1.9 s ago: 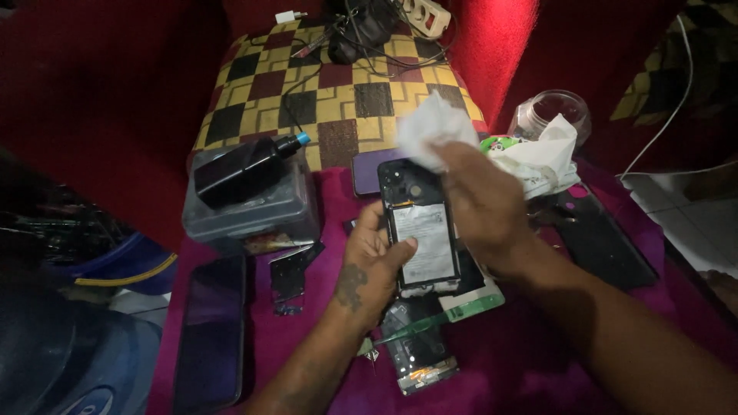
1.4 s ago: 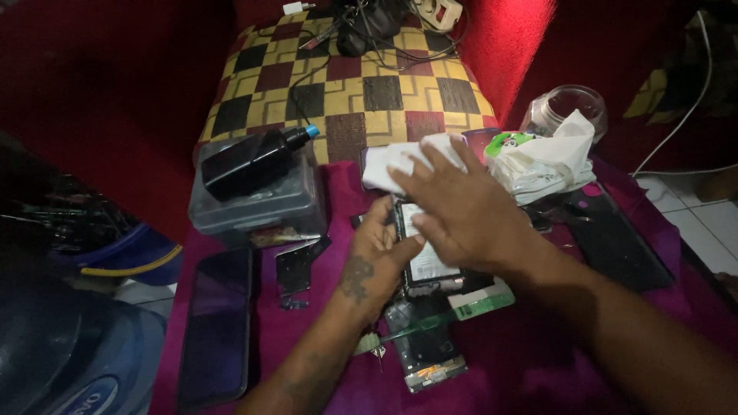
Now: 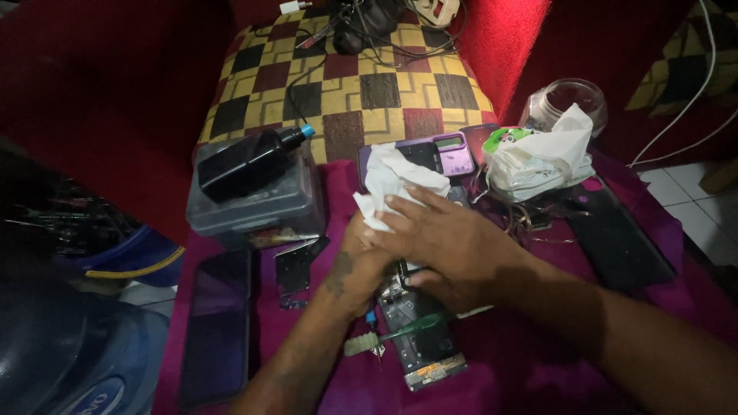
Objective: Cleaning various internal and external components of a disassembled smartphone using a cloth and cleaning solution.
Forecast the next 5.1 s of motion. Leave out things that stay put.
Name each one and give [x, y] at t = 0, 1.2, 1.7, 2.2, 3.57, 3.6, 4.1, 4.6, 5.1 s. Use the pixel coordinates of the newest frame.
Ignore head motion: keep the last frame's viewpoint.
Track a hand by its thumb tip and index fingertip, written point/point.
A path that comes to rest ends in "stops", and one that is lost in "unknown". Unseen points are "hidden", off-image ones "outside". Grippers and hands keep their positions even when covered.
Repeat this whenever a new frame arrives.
black smartphone with exposed battery: [424, 213] [414, 226] [397, 206] [397, 206] [411, 247] [411, 247] [404, 244] [388, 215] [372, 209]
white cleaning tissue: [394, 187] [399, 164] [387, 203] [390, 242] [399, 185] [397, 185] [394, 185] [380, 233] [382, 264]
left hand: [401, 248]/[403, 211] [414, 250]/[409, 209] [332, 204]/[366, 187] [315, 196]/[373, 178] [340, 209]/[393, 197] [341, 210]/[394, 197] [331, 202]/[392, 188] [295, 204]/[359, 170] [279, 198]/[345, 158]
right hand: [415, 282]/[372, 235] [413, 256]/[374, 203] [401, 303]/[366, 243] [419, 328]/[385, 293] [409, 257]/[372, 202] [410, 251]/[374, 198] [404, 278]/[365, 223] [407, 351]/[364, 294] [415, 350]/[388, 324]

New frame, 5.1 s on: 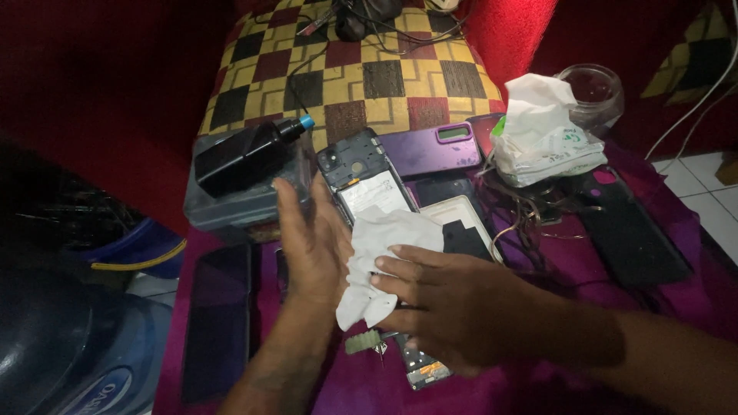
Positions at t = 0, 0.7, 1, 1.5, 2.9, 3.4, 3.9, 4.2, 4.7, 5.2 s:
black smartphone with exposed battery: [374, 203] [367, 205] [367, 207] [388, 216] [414, 238] [401, 231] [369, 248] [390, 252] [409, 261] [376, 241]
white cleaning tissue: [384, 261] [393, 272] [400, 268] [398, 280] [475, 161] [411, 176] [383, 260] [387, 223] [402, 179] [391, 299]
left hand: [276, 192]/[346, 149] [271, 191]/[330, 144] [279, 193]/[330, 144] [324, 190]/[371, 156] [385, 210]/[395, 179] [415, 206]/[382, 174] [329, 198]/[367, 160] [348, 200]/[407, 184] [352, 199]/[399, 189] [311, 192]/[375, 175]
right hand: [417, 349]/[389, 322] [402, 326]/[392, 313] [407, 315]/[389, 300] [408, 323]/[392, 307] [495, 185]/[484, 156] [448, 237]/[412, 192] [397, 351]/[371, 279] [399, 309]/[381, 241] [404, 255]/[393, 192] [408, 374]/[382, 329]

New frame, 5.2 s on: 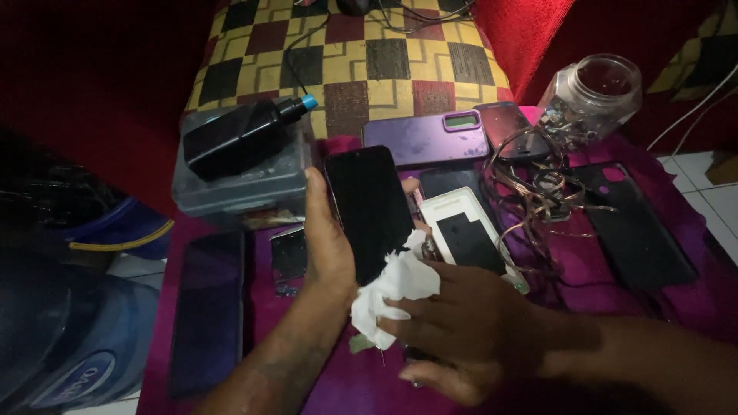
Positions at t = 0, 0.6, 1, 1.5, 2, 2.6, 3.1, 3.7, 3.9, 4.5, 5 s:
black smartphone with exposed battery: [376, 228] [395, 239] [404, 249] [366, 220] [349, 214] [402, 246] [397, 244] [396, 241] [399, 239] [388, 223] [377, 223]
white cleaning tissue: [392, 290] [396, 220] [407, 177] [383, 301] [407, 269] [407, 200] [412, 176] [421, 229] [429, 258] [404, 266] [399, 266]
left hand: [308, 173]/[378, 158] [328, 183]/[395, 179] [346, 186]/[399, 177] [289, 177]/[342, 160] [273, 172]/[342, 148] [338, 188]/[409, 187] [331, 183]/[391, 172] [378, 194]/[402, 188] [422, 236]/[410, 205] [408, 228]/[401, 182] [387, 213]/[379, 182]
right hand: [408, 369]/[382, 321] [401, 309]/[382, 242] [403, 278]/[390, 196] [414, 362]/[392, 336] [431, 296]/[423, 291] [414, 268]/[384, 206] [417, 241]/[400, 199] [436, 214]/[419, 162] [443, 208]/[423, 190] [447, 199]/[427, 141] [426, 224]/[401, 166]

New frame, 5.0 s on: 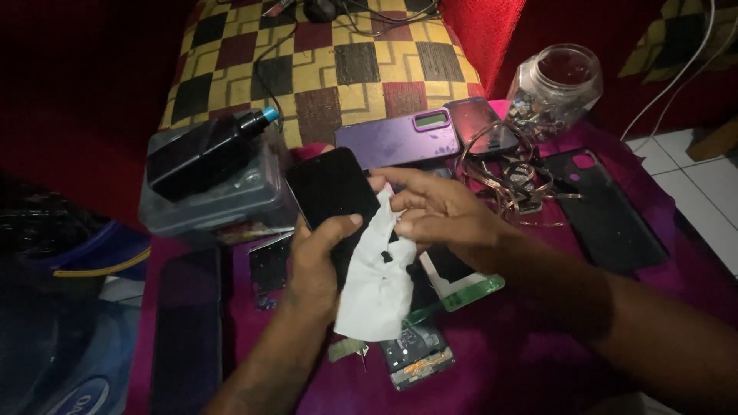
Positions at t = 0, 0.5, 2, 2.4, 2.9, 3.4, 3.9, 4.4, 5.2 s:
black smartphone with exposed battery: [351, 233] [350, 238] [376, 247] [378, 250] [370, 241] [366, 244] [388, 248] [390, 241] [424, 203]
white cleaning tissue: [376, 274] [414, 197] [426, 182] [382, 183] [365, 192] [354, 202] [368, 204] [394, 219] [444, 188]
left hand: [359, 222]/[350, 191] [352, 214]/[356, 178] [316, 194]/[385, 187] [324, 196]/[375, 185] [322, 188]/[367, 172] [310, 188]/[357, 177] [326, 203]/[352, 181] [331, 196]/[376, 184] [370, 147]/[416, 130]
right hand: [398, 231]/[372, 174] [447, 163]/[433, 144] [447, 214]/[416, 179] [396, 212]/[385, 203] [389, 220]/[367, 201] [383, 224]/[350, 197] [392, 226]/[370, 218] [419, 247]/[394, 242] [463, 209]/[443, 204]

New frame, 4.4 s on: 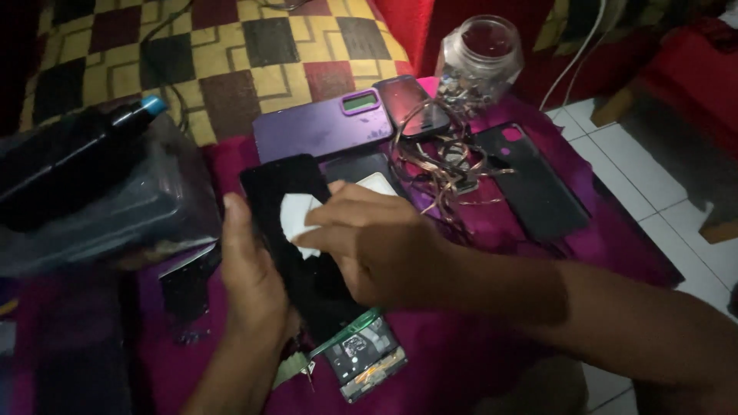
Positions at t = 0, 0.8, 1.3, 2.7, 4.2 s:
black smartphone with exposed battery: [307, 244] [337, 199] [348, 197] [392, 225] [373, 225]
white cleaning tissue: [301, 222] [348, 182] [385, 194] [367, 176] [343, 224]
left hand: [229, 206]/[283, 184] [264, 146]/[318, 122] [278, 139]/[334, 131] [347, 173]/[387, 172] [292, 176]/[374, 174]
right hand: [333, 248]/[303, 247] [372, 201]/[348, 200] [402, 197]/[382, 215] [381, 185]/[368, 178] [374, 243]/[346, 242]

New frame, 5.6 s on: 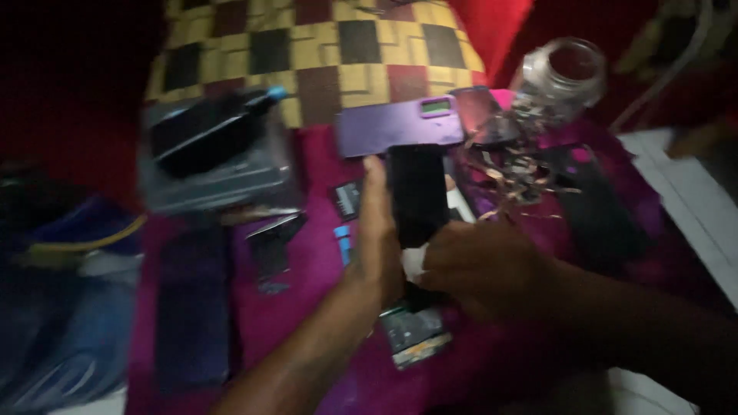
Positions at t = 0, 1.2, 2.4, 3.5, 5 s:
black smartphone with exposed battery: [419, 225] [363, 223] [410, 256] [410, 258] [372, 231]
white cleaning tissue: [414, 263] [392, 317] [411, 168] [408, 163] [399, 251]
left hand: [360, 165]/[434, 171] [273, 183]/[378, 162] [346, 196]/[429, 198] [336, 195]/[417, 189] [283, 185]/[367, 154]
right hand: [445, 285]/[421, 280] [428, 338]/[410, 330] [424, 175]/[419, 172] [415, 185]/[413, 180] [434, 288]/[415, 283]

